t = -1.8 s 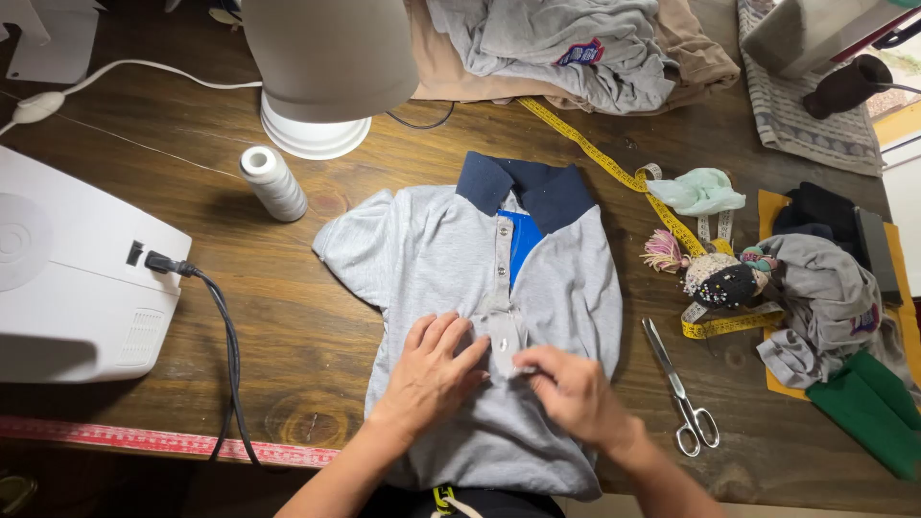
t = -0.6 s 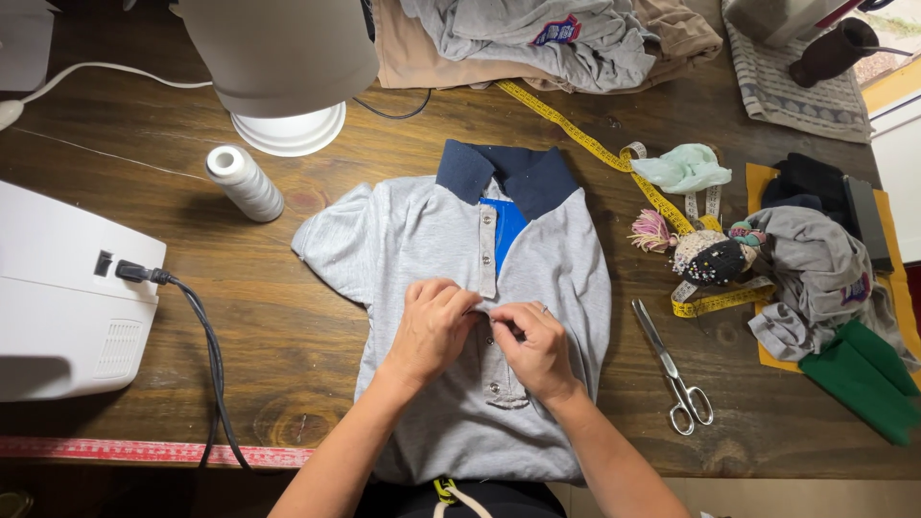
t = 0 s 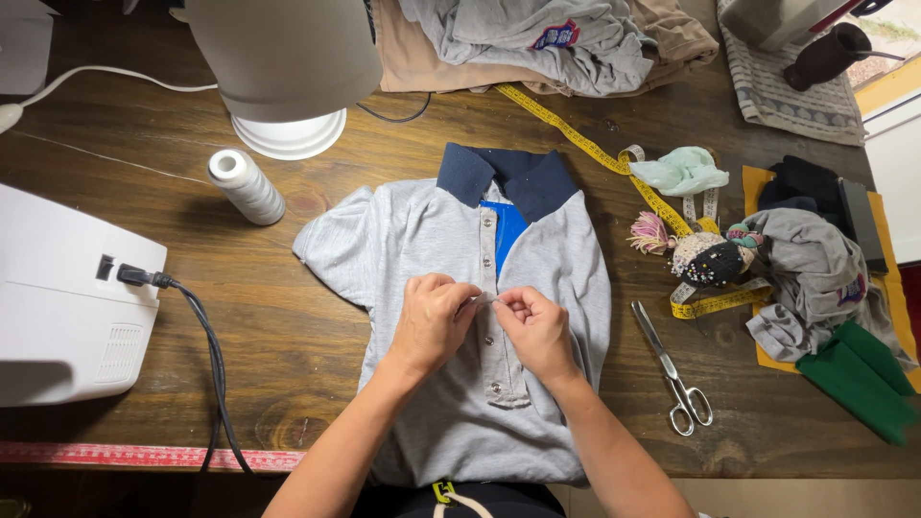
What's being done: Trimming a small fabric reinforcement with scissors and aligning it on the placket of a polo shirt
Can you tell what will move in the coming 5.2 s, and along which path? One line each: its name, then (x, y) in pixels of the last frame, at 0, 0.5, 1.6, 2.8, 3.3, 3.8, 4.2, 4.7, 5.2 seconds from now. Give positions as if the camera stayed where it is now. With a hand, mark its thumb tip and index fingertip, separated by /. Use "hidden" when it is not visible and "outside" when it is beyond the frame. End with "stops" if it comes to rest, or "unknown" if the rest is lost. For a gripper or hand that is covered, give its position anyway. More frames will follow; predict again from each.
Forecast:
grey fabric strip with snaps: (499, 355) (499, 353) (514, 419) (539, 411) (539, 411) (539, 411) (539, 411) (506, 380) (533, 391)
left hand: (475, 305)/(477, 295) (468, 298)/(471, 297) (528, 390)/(515, 347) unknown
right hand: (497, 307)/(499, 302) (500, 307)/(503, 303) (555, 369)/(570, 353) (465, 298)/(471, 272) (458, 352)/(456, 336) (511, 402)/(507, 390) (515, 410)/(508, 407) (509, 361)/(513, 351) (521, 371)/(536, 351)

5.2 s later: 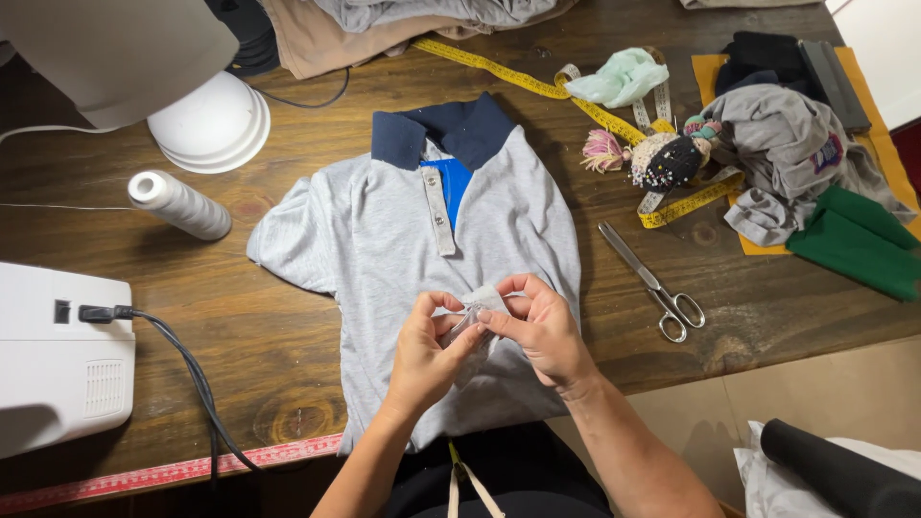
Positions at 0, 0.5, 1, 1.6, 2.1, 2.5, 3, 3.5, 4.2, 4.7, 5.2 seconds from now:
grey fabric strip with snaps: (473, 324) (502, 343) (498, 368) (510, 347) (615, 340) (638, 339) (655, 341) (692, 335) (713, 337) (748, 339) (751, 345)
steel scissors: (653, 285) (653, 285) (653, 285) (667, 343) (648, 438) (651, 424) (653, 419) (678, 415) (692, 400) (750, 403) (755, 400)
left hand: (481, 329)/(459, 310) (505, 348)/(508, 353) (505, 338)/(501, 348) (512, 335)/(515, 335) (587, 344)/(592, 339) (611, 344)/(602, 329) (626, 343)/(604, 321) (656, 343)/(646, 346) (675, 350)/(671, 353) (703, 347)/(700, 355) (702, 361)/(704, 364)
right hand: (478, 312)/(492, 290) (502, 336)/(523, 309) (624, 305)/(631, 290) (676, 393)/(691, 342) (691, 499)/(646, 472) (648, 460)/(630, 450) (637, 465)/(647, 458) (677, 474)/(678, 469) (700, 446)/(682, 442) (802, 465)/(728, 451) (783, 471)/(773, 435)

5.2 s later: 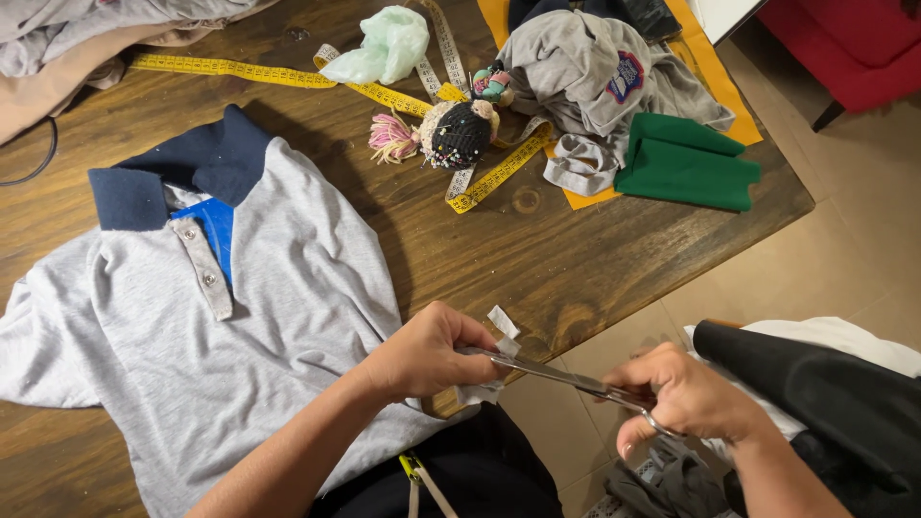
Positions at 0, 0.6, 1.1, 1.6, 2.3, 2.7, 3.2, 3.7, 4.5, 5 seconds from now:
grey fabric strip with snaps: (482, 383) (486, 387) (492, 413) (485, 409) (333, 425) (234, 511) (226, 502) hidden hidden (243, 415)
steel scissors: (583, 383) (586, 383) (586, 395) (609, 355) (527, 276) (530, 268) stops
grey polo shirt with navy collar: (230, 337) (230, 337) (230, 337) (230, 337) (230, 337) (241, 338) (251, 333) (247, 330) (250, 323) (256, 326)
tiny square grey fabric scrap: (508, 347) (514, 348) (519, 372) (551, 294) (548, 228) stops
left hand: (502, 371)/(510, 370) (511, 375)/(515, 372) (516, 401)/(521, 398) (511, 392)/(513, 392) (317, 398)/(324, 399) (224, 476)/(236, 466) (207, 484)/(220, 481) (281, 401)/(291, 393) (297, 379)/(306, 382) (233, 424)/(234, 404)
right hand: (615, 455)/(611, 411) (610, 458)/(617, 409) (615, 467)/(618, 403) (613, 434)/(634, 399) (557, 307)/(547, 282) (361, 467)/(353, 409) (266, 356)/(258, 294) (246, 220)/(229, 216) (206, 201)/(184, 200) (221, 312)/(194, 310)

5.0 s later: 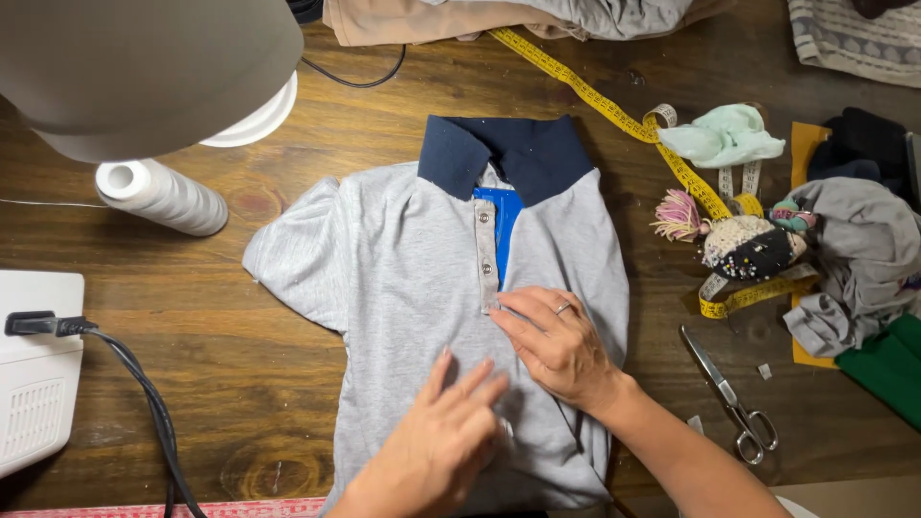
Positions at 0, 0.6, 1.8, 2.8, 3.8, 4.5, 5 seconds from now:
grey fabric strip with snaps: (499, 436) (464, 362) (500, 378) (501, 379) (516, 265) (500, 264) (498, 261)
left hand: (485, 438)/(492, 419) (465, 317)/(492, 281) (495, 396)/(491, 362) (477, 409)/(508, 396) (510, 242)/(510, 229) (468, 324)/(475, 316) (465, 324)/(473, 313)
right hand: (513, 324)/(492, 311) (493, 340)/(484, 320) (503, 333)/(504, 325) (529, 345)/(498, 331) (498, 311)/(511, 304) (488, 304)/(497, 309) (490, 303)/(512, 315)

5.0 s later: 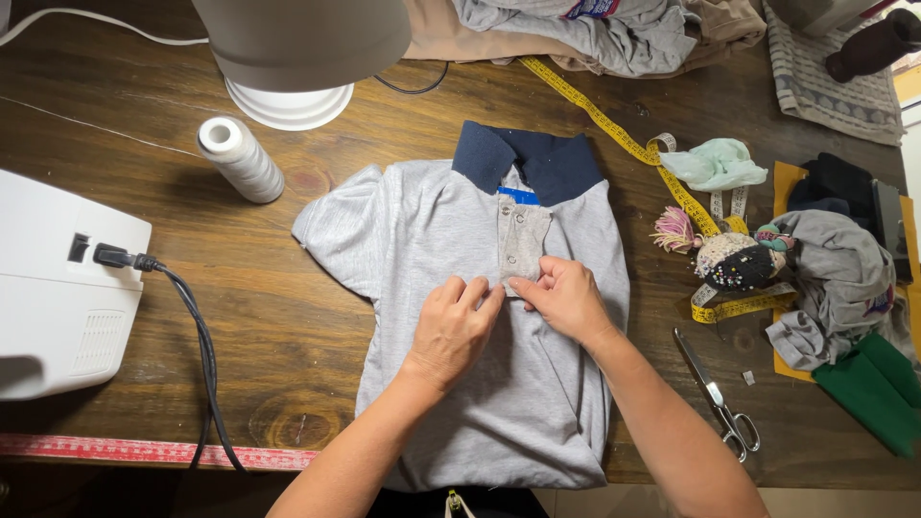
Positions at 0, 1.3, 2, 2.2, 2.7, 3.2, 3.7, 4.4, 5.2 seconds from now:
grey fabric strip with snaps: (524, 248) (523, 246) (551, 271) (499, 324) (498, 334) (505, 333) (510, 337) (530, 343) (514, 345)
left hand: (492, 299)/(500, 290) (492, 297)/(496, 296) (511, 285)/(525, 277) (487, 317)/(512, 318) (504, 318)/(489, 283) (513, 318)/(491, 274) (514, 324)/(491, 285) (534, 339)/(511, 308) (519, 330)/(513, 324)
right hand: (513, 286)/(531, 299) (522, 280)/(528, 288) (539, 308)/(543, 312) (533, 342)/(519, 328) (518, 308)/(534, 285) (520, 308)/(527, 294) (521, 310)/(520, 292) (536, 322)/(528, 311) (531, 324)/(533, 295)

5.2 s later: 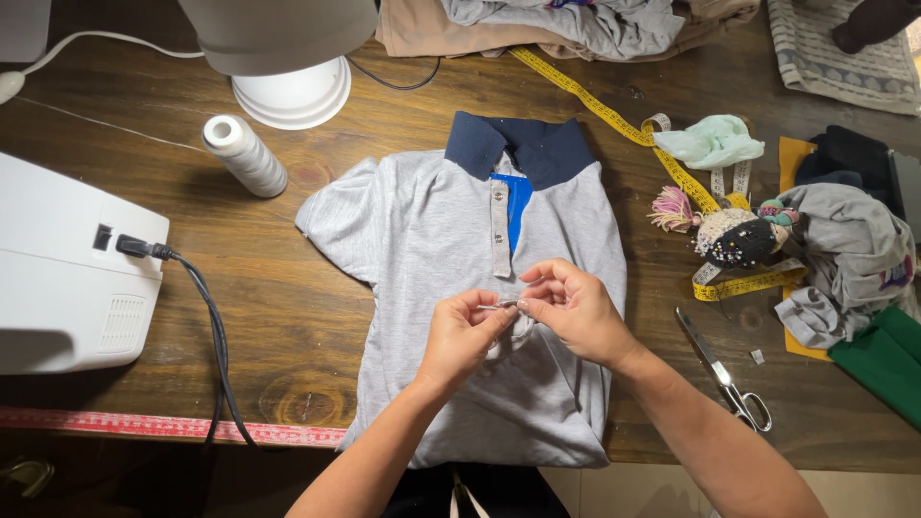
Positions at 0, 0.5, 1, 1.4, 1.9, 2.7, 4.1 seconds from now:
left hand: (512, 311)/(507, 306) (507, 325)/(492, 296) (506, 316)/(502, 300) (498, 313)/(492, 286) (495, 309)/(489, 278) (488, 309)/(491, 286) (492, 303)/(482, 276)
right hand: (523, 304)/(525, 276) (520, 297)/(529, 277) (513, 285)/(522, 268) (515, 275)/(521, 264) (510, 273)/(498, 268) (504, 272)/(501, 267) (513, 294)/(513, 285)

